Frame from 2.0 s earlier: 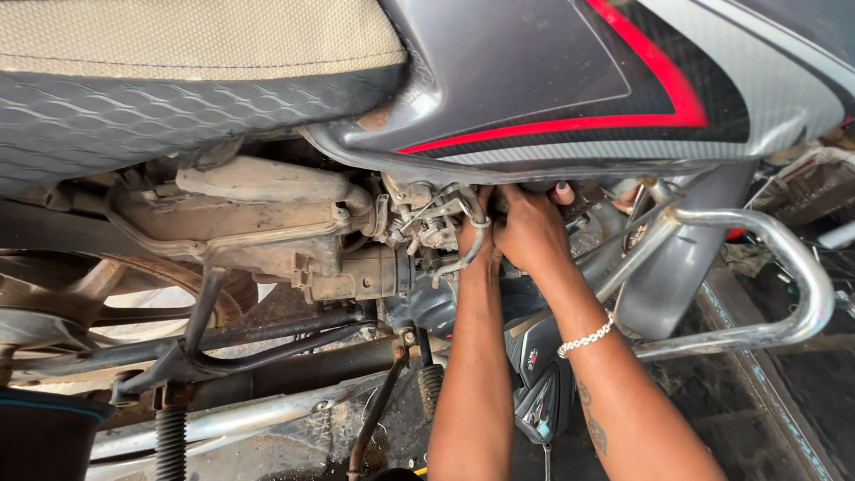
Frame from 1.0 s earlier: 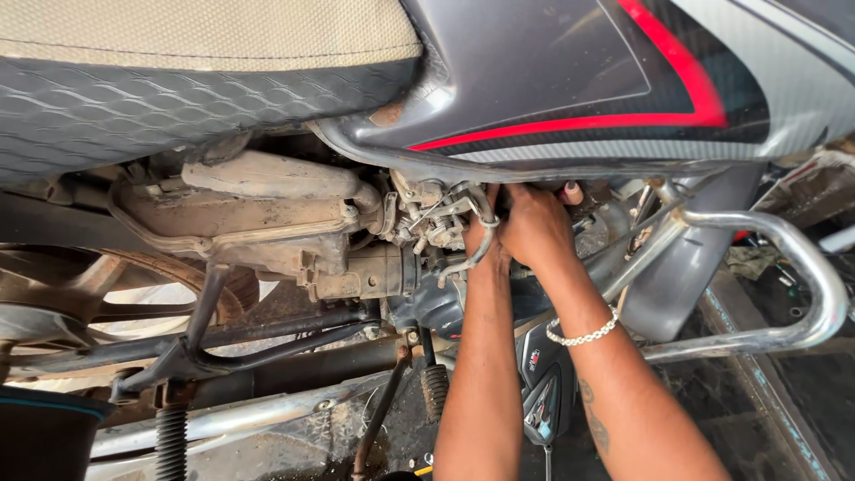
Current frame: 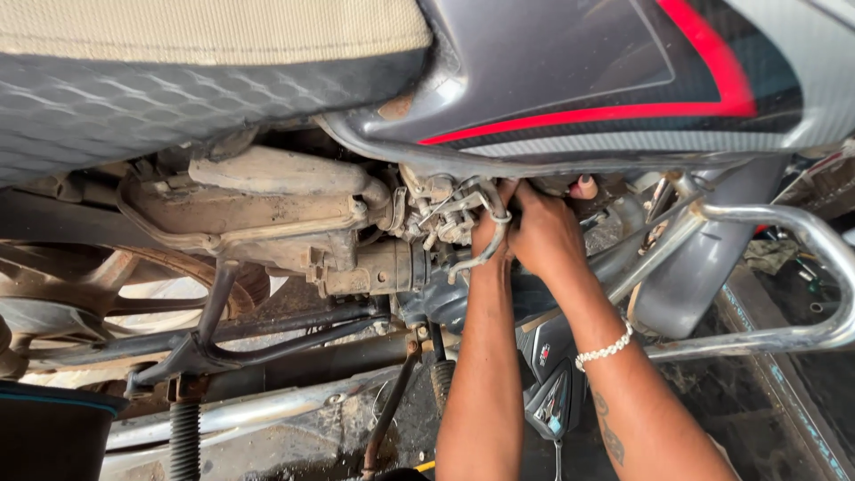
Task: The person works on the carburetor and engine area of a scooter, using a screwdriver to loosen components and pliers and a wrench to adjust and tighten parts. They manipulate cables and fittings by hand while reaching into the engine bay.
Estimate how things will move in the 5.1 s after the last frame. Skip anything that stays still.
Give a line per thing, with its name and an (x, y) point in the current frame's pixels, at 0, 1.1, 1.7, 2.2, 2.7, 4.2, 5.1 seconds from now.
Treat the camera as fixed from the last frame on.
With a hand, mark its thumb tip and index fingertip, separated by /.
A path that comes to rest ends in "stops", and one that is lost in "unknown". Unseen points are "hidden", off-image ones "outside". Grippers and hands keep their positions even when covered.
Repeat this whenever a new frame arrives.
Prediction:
left hand: (510, 176)/(507, 162) (506, 178)/(499, 163) (512, 184)/(507, 169) (506, 183)/(506, 168) (490, 185)/(498, 172) (473, 164)/(474, 152) (477, 171)/(480, 161)
right hand: (506, 212)/(509, 180) (504, 207)/(510, 195) (504, 217)/(508, 196) (502, 214)/(507, 198) (501, 215)/(504, 185) (590, 443)/(583, 422) (589, 438)/(582, 416)

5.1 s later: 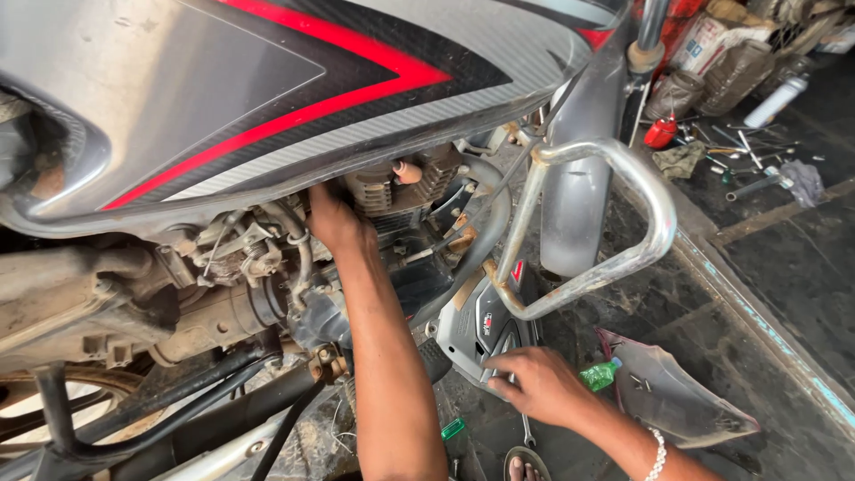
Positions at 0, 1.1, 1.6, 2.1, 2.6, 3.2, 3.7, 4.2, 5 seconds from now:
left hand: (312, 169)/(319, 157) (309, 177)/(316, 168) (334, 203)/(345, 175) (318, 207)/(349, 180) (319, 207)/(346, 183) (314, 211)/(348, 185) (315, 209)/(339, 181) (306, 223)/(334, 188) (284, 225)/(320, 192)
right hand: (493, 384)/(486, 365) (484, 379)/(485, 368) (346, 218)/(338, 198) (345, 212)/(340, 203) (342, 221)/(338, 208) (341, 228)/(336, 209) (341, 229)/(338, 208) (341, 222)/(334, 203) (308, 207)/(313, 195)

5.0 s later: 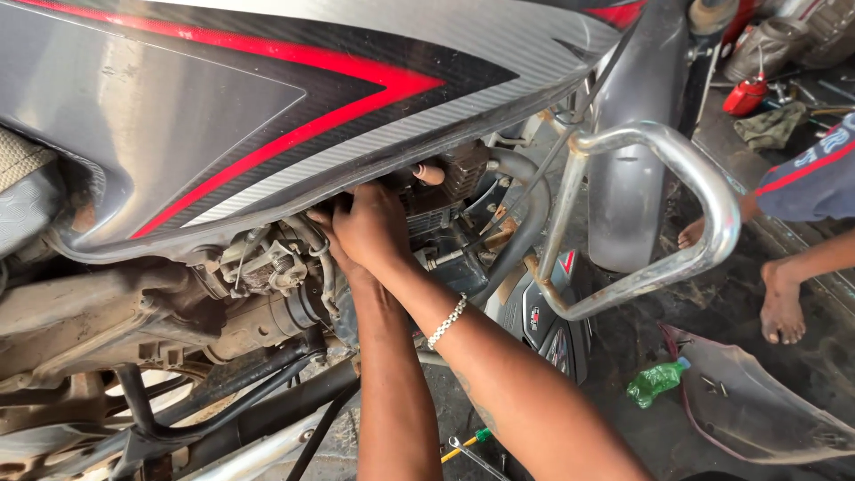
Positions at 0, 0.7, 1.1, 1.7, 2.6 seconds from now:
left hand: (316, 219)/(352, 185) (335, 225)/(352, 193) (340, 265)/(330, 270) (178, 308)/(195, 299) (189, 283)/(217, 302)
right hand: (337, 202)/(343, 189) (345, 195)/(354, 192) (405, 396)/(411, 388) (408, 404)/(420, 405) (286, 286)/(265, 189)

